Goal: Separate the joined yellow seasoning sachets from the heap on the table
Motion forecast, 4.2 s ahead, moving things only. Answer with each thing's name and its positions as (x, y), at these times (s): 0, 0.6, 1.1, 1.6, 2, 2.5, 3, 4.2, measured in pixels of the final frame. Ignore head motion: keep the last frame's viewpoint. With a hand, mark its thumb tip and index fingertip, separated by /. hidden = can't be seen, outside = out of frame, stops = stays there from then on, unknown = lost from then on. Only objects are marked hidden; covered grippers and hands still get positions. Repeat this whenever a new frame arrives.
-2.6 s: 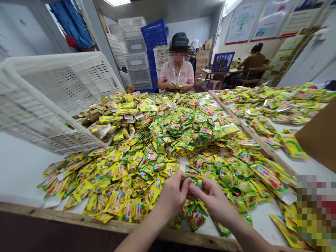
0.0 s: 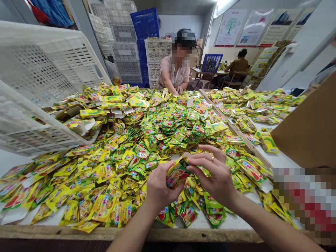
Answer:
small yellow-green carton: (177, 172) (180, 165) (180, 170) hidden hidden hidden hidden hidden
small stack of seasoning sachets: hidden hidden hidden hidden hidden (197, 148) (188, 162) (192, 166)
left hand: (183, 178)/(175, 163) (180, 170)/(169, 156) (171, 166)/(172, 163) (161, 161)/(154, 152) (149, 156)/(144, 153) (184, 140)/(183, 135) (187, 151)/(185, 152) (106, 118)/(104, 122)
right hand: (190, 164)/(188, 164) (186, 168)/(181, 162) (186, 174)/(188, 163) unknown

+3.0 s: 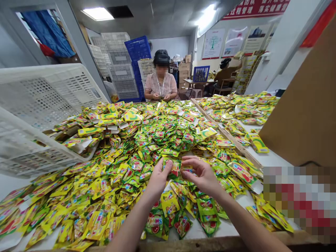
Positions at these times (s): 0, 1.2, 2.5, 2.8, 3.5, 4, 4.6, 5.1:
small stack of seasoning sachets: (176, 169) (181, 173) (186, 176) hidden hidden hidden hidden hidden
left hand: (173, 158)/(174, 160) (101, 135)/(99, 139) (166, 189)/(176, 170) (174, 191)/(176, 169) (176, 181)/(168, 168) (171, 177)/(169, 169) (161, 168)/(154, 159) (162, 166)/(159, 161)
right hand: (182, 172)/(182, 165) (180, 173)/(180, 176) (182, 178)/(179, 174) (182, 174)/(181, 174) (175, 177)/(171, 178) (181, 173)/(181, 176) (223, 114)/(227, 111) (192, 134)/(193, 133)

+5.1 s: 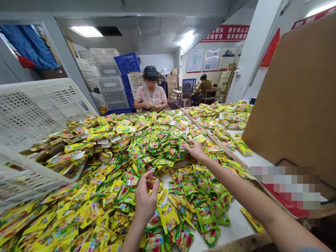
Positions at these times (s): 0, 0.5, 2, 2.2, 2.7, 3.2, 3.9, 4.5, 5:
small stack of seasoning sachets: hidden hidden (180, 179) (180, 186) (194, 188) (208, 190) (192, 174) hidden hidden
small yellow-green carton: hidden hidden hidden hidden hidden hidden (172, 186) (178, 197) (180, 193)
left hand: (159, 179)/(156, 174) (185, 173)/(185, 173) (179, 177)/(176, 177) (178, 185)/(176, 183) (115, 146)/(110, 146) (113, 150)/(108, 150) (170, 198)/(167, 178) (177, 210)/(175, 187) (181, 207)/(172, 182)
right hand: (185, 142)/(186, 141) (202, 164)/(203, 158) (187, 169)/(186, 172) (179, 184)/(179, 186) unknown

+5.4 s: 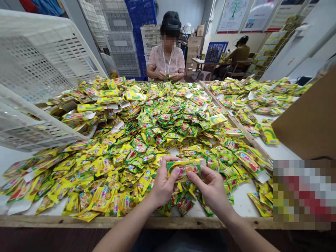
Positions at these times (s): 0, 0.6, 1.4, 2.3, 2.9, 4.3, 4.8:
small stack of seasoning sachets: hidden hidden hidden (179, 174) (200, 169) (196, 164) (184, 164)
left hand: (177, 167)/(177, 163) (165, 156)/(158, 144) (162, 163)/(160, 156) (173, 167)/(173, 168) (137, 112)/(134, 110) (183, 174)/(183, 157) (180, 168)/(180, 155)
right hand: (189, 171)/(189, 166) (267, 104)/(267, 105) (209, 150)/(205, 141) (183, 168)/(176, 169) (198, 165)/(195, 166) (191, 169)/(185, 166) (191, 164)/(180, 167)

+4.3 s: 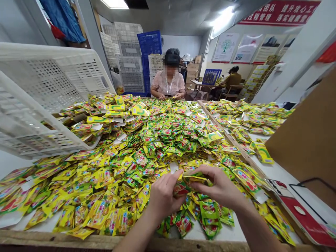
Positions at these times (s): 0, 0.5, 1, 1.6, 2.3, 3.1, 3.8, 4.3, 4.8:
small stack of seasoning sachets: (196, 179) (184, 179) hidden hidden hidden hidden hidden hidden hidden
small yellow-green carton: (180, 187) (176, 182) (178, 182) (175, 180) (180, 179) hidden hidden hidden hidden
small stack of seasoning sachets: hidden hidden hidden hidden hidden hidden hidden (207, 165) (186, 176)
left hand: (183, 189)/(183, 172) (180, 183)/(180, 169) (181, 186)/(180, 168) (177, 183)/(176, 166) (174, 176)/(172, 169) (163, 167)/(157, 158) (171, 157)/(170, 151) (171, 149)/(172, 151) (182, 171)/(180, 177)
right hand: (191, 184)/(185, 180) (190, 179)/(181, 181) (186, 174)/(186, 166) (180, 183)/(176, 177) (181, 186)/(177, 179) unknown

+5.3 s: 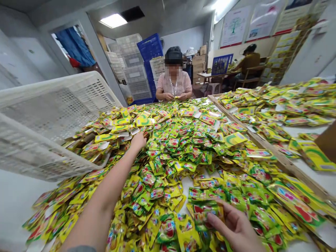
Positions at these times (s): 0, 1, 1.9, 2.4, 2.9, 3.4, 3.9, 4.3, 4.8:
small stack of seasoning sachets: (207, 213) (226, 211) (217, 211) (206, 213) hidden hidden hidden hidden hidden
small yellow-green carton: hidden (180, 204) (183, 205) (189, 216) (192, 228) (196, 221) (193, 233) (199, 241) hidden
left hand: (149, 137)/(147, 134) (177, 213)/(173, 192) (188, 212)/(177, 193) (194, 225)/(188, 203) (197, 233)/(190, 208) (191, 229)/(181, 202) (192, 234)/(183, 220) (193, 240)/(185, 224) (181, 245)/(173, 219)
right hand: (207, 214)/(201, 203) (223, 218)/(228, 205) (215, 214)/(211, 211) (206, 218)/(197, 211) (201, 230)/(195, 224) (204, 228)/(198, 221) (202, 241)/(196, 237) outside/(212, 217) (236, 148)/(239, 139)

